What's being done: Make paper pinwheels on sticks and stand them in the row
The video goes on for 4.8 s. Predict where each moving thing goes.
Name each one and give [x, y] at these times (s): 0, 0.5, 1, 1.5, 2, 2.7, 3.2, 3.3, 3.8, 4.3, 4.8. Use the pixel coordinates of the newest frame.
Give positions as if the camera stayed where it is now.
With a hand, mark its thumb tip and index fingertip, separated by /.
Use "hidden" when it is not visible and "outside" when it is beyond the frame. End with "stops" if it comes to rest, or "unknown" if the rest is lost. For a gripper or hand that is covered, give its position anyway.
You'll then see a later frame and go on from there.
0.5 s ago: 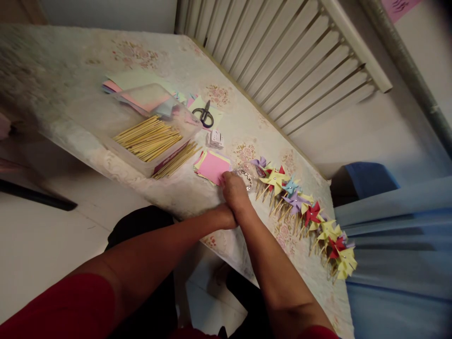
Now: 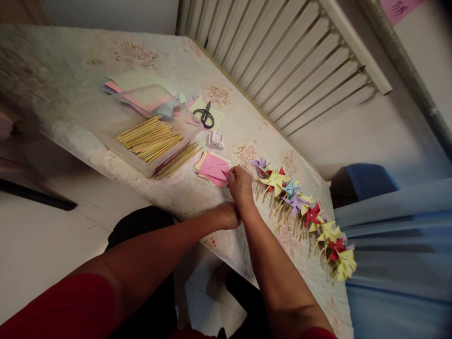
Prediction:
pink paper square with slits: [215, 168] [221, 159] [244, 166] [263, 189] [260, 198] [260, 205] [257, 206] [257, 208] [275, 219] [251, 230] [247, 233]
right hand: [231, 173]/[227, 178] [238, 165]/[234, 168] [263, 171]/[262, 174] [279, 192]/[278, 195] [272, 214]/[270, 216] [268, 214]/[267, 220] [264, 214]/[262, 217] [263, 215]/[262, 215] [281, 224]/[279, 230] [252, 245]/[247, 238] [246, 246]/[242, 239]

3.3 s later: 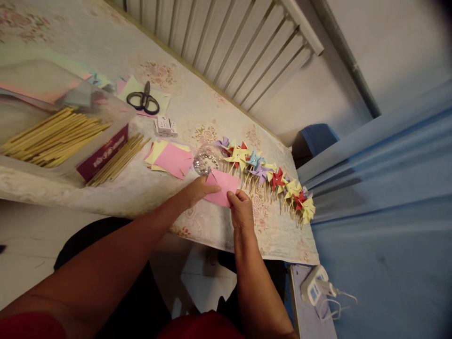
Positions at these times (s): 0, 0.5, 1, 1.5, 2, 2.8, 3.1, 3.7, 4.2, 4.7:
pink paper square with slits: [222, 188] [240, 194] [224, 211] [220, 214] [220, 215] [230, 222] stops
left hand: [223, 189]/[223, 184] [220, 192]/[223, 186] [219, 194]/[220, 189] [217, 196]/[220, 193] [215, 196]/[219, 194] [223, 198]/[230, 191] [232, 206]/[233, 193] stops
right hand: [228, 193]/[228, 194] [247, 196]/[247, 202] [226, 223]/[220, 218] [221, 226]/[216, 221] [216, 231]/[216, 224] [243, 214]/[241, 218] [242, 214]/[240, 216] [242, 213]/[240, 216] [242, 214]/[240, 216] [241, 217]/[237, 219]

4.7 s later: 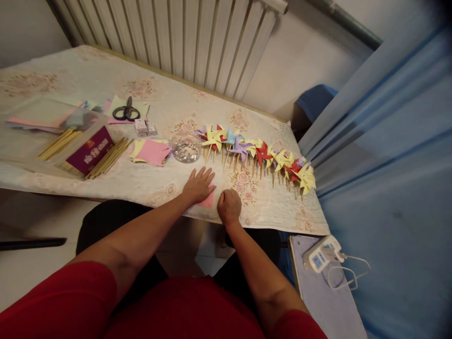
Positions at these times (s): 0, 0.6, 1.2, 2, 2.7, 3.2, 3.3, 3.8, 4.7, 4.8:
left hand: [214, 186]/[215, 174] [210, 182]/[214, 174] [213, 183]/[214, 172] [204, 194]/[206, 182] [204, 193]/[207, 182] [202, 194]/[204, 182] [200, 195]/[203, 182] [191, 197]/[194, 184] [200, 205]/[205, 192] [200, 205]/[205, 192]
right hand: [224, 194]/[222, 196] [217, 201]/[210, 197] [217, 201]/[210, 197] [219, 198]/[214, 191] [205, 215]/[206, 198] [209, 219]/[210, 202] [209, 219]/[210, 202] [211, 220]/[212, 204] [212, 218]/[214, 202] [211, 213]/[213, 197]

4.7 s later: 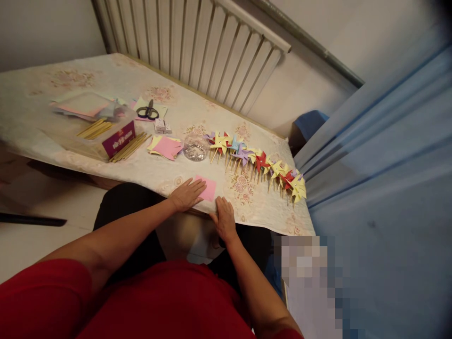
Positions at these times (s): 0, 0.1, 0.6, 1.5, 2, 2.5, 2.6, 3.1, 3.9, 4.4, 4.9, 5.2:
left hand: [202, 198]/[208, 188] [202, 198]/[208, 188] [203, 198]/[207, 187] [202, 195]/[206, 184] [202, 192]/[204, 183] [197, 186]/[199, 178] [195, 184]/[197, 177] [195, 187]/[199, 180] [194, 190]/[199, 182] [192, 191]/[197, 181] [193, 186]/[197, 177] [195, 189]/[201, 180]
right hand: [212, 212]/[215, 198] [211, 207]/[215, 193] [204, 196]/[207, 185] [211, 193]/[210, 184] [208, 194]/[208, 184] [209, 193]/[210, 183] [213, 191]/[213, 183] [214, 192]/[211, 184] [211, 196]/[210, 187] [213, 201]/[212, 192] [216, 208]/[214, 198] [206, 203]/[208, 191]

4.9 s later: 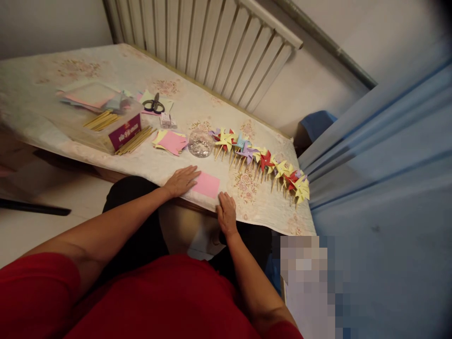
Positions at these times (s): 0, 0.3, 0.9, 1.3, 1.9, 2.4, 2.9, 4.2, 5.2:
left hand: [197, 182]/[200, 173] [199, 184]/[205, 176] [199, 186]/[205, 179] [199, 186]/[206, 179] [198, 186]/[205, 179] [197, 188]/[205, 179] [196, 190]/[204, 179] [194, 178]/[202, 175] [207, 165]/[211, 169]
right hand: [219, 205]/[218, 195] [209, 200]/[211, 187] [202, 205]/[207, 190] [206, 206]/[211, 191] [197, 201]/[202, 185] [198, 210]/[202, 192] [193, 200]/[199, 184] [204, 197]/[212, 182] [216, 184]/[222, 177]

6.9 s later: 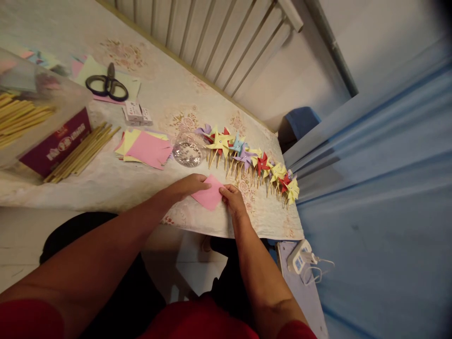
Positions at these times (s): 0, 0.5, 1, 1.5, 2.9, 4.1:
pink paper square with slits: [208, 193] [212, 188] [215, 185] [214, 185] [215, 184] [211, 186]
left hand: [212, 185]/[210, 190] [210, 187]/[213, 185] [215, 182]/[216, 178] [215, 183]/[216, 179] [215, 184]/[219, 178] [209, 184]/[211, 182]

